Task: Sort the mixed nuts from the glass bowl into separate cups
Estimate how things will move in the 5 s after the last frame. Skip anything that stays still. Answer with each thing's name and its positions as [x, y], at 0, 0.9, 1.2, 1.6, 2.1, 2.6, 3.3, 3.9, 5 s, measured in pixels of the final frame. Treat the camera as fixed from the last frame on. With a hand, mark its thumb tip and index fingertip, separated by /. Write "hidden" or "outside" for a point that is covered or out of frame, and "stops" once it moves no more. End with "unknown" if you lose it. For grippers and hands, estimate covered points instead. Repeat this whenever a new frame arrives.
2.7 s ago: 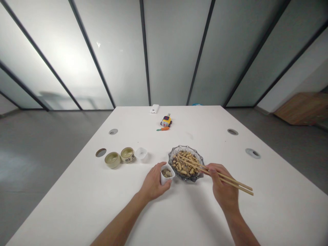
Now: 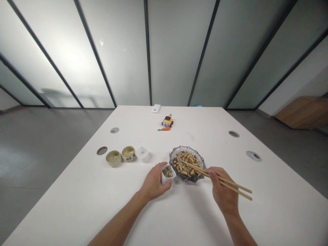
pair of wooden chopsticks: [214, 177] [208, 181] [213, 181] [208, 179] [208, 181] [214, 179] [207, 180] [204, 184] [207, 182]
right hand: [210, 171]/[204, 172] [202, 174]/[198, 179] [210, 173]/[203, 178] [200, 174]/[198, 176] [199, 174]/[196, 175] [211, 172]/[205, 175] [198, 174]/[195, 174] [196, 178]/[192, 175] [198, 176]/[195, 175]

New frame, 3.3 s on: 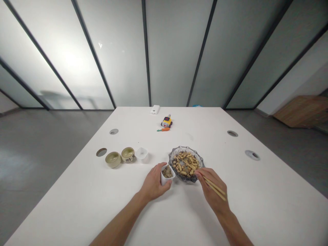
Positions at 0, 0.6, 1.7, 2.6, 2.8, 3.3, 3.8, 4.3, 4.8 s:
pair of wooden chopsticks: [206, 180] [203, 183] [206, 181] [216, 180] [217, 179] [211, 178] [212, 178] [208, 179] [215, 180]
right hand: [197, 174]/[194, 173] [196, 178]/[192, 175] [197, 176]/[194, 175] [209, 173]/[203, 175] [210, 172]/[205, 174] [204, 171]/[200, 171] [205, 173]/[201, 172] [201, 173]/[197, 172] [207, 174]/[203, 175]

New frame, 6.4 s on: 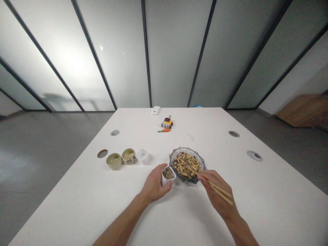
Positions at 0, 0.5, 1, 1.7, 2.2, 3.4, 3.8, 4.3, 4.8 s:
pair of wooden chopsticks: [209, 183] [217, 181] [213, 180] [214, 183] [215, 183] [219, 185] [210, 179] [213, 178] [210, 170]
right hand: [201, 177]/[198, 179] [210, 174]/[205, 176] [208, 175]/[203, 176] [206, 176]/[201, 177] [206, 177]/[202, 179] [211, 177]/[204, 178] [202, 172]/[198, 170] [205, 170]/[201, 169] [207, 164]/[202, 165]

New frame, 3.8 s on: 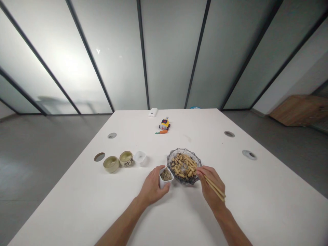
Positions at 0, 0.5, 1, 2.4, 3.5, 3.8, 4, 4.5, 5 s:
pair of wooden chopsticks: [207, 180] [209, 178] [207, 171] [211, 176] [211, 177] [210, 179] [213, 178] [217, 179] [214, 181]
right hand: [199, 172]/[196, 171] [202, 171]/[198, 170] [203, 165]/[199, 165] [209, 168]/[204, 173] [203, 172]/[201, 176] [201, 174]/[199, 177] [206, 174]/[203, 177] [209, 174]/[208, 180] [203, 178]/[203, 182]

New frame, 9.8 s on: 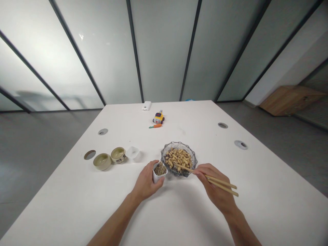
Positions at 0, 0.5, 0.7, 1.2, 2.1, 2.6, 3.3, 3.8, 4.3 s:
pair of wooden chopsticks: [206, 177] [217, 176] [210, 174] [216, 174] [211, 174] [209, 176] [213, 176] [211, 176] [207, 173]
right hand: [197, 171]/[193, 175] [207, 167]/[203, 174] [201, 166]/[200, 173] [205, 166]/[202, 172] [200, 169]/[199, 174] [199, 172]/[198, 177] [201, 169]/[199, 174] [203, 169]/[198, 174] [198, 165]/[194, 166]

